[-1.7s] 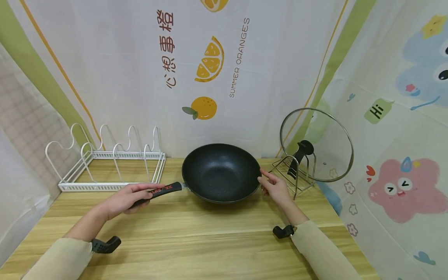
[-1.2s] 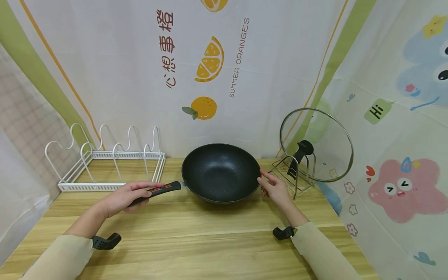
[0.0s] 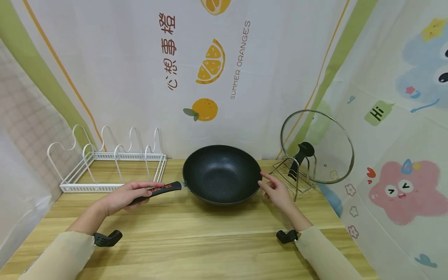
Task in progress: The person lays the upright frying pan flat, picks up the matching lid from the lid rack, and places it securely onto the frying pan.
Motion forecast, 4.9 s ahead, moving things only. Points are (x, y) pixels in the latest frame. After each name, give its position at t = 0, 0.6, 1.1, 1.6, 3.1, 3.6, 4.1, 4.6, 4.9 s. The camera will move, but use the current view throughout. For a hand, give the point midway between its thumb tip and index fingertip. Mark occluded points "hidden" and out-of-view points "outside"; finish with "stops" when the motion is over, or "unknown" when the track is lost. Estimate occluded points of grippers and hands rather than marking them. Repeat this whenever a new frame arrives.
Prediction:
right hand: (256, 178) (260, 174) (279, 163) (299, 160) (298, 147) (295, 148) (296, 148) stops

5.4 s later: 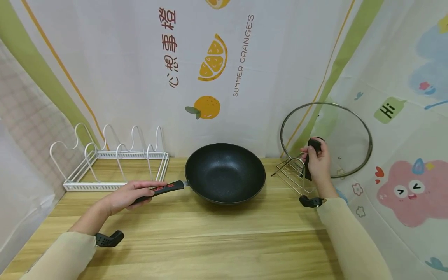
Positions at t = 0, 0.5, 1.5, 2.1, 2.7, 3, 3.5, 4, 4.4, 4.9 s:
glass lid with black handle: (325, 140) (327, 136) (338, 120) (336, 117) (321, 113) (310, 115) (289, 125) (275, 132) (263, 141) (252, 150)
right hand: (308, 142) (313, 135) (323, 123) (324, 120) (314, 117) (304, 118) (287, 124) (276, 129) (263, 137) (253, 142)

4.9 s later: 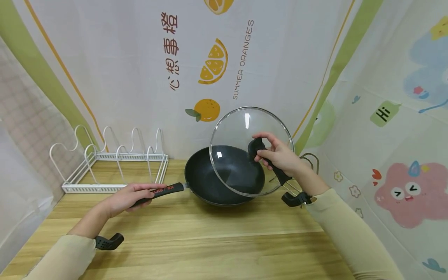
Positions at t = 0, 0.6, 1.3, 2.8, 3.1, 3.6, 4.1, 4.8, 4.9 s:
glass lid with black handle: (252, 152) (248, 155) (244, 158) (233, 167) (231, 168) (228, 170) stops
right hand: (252, 144) (246, 147) (243, 148) (229, 154) (227, 155) (224, 157) stops

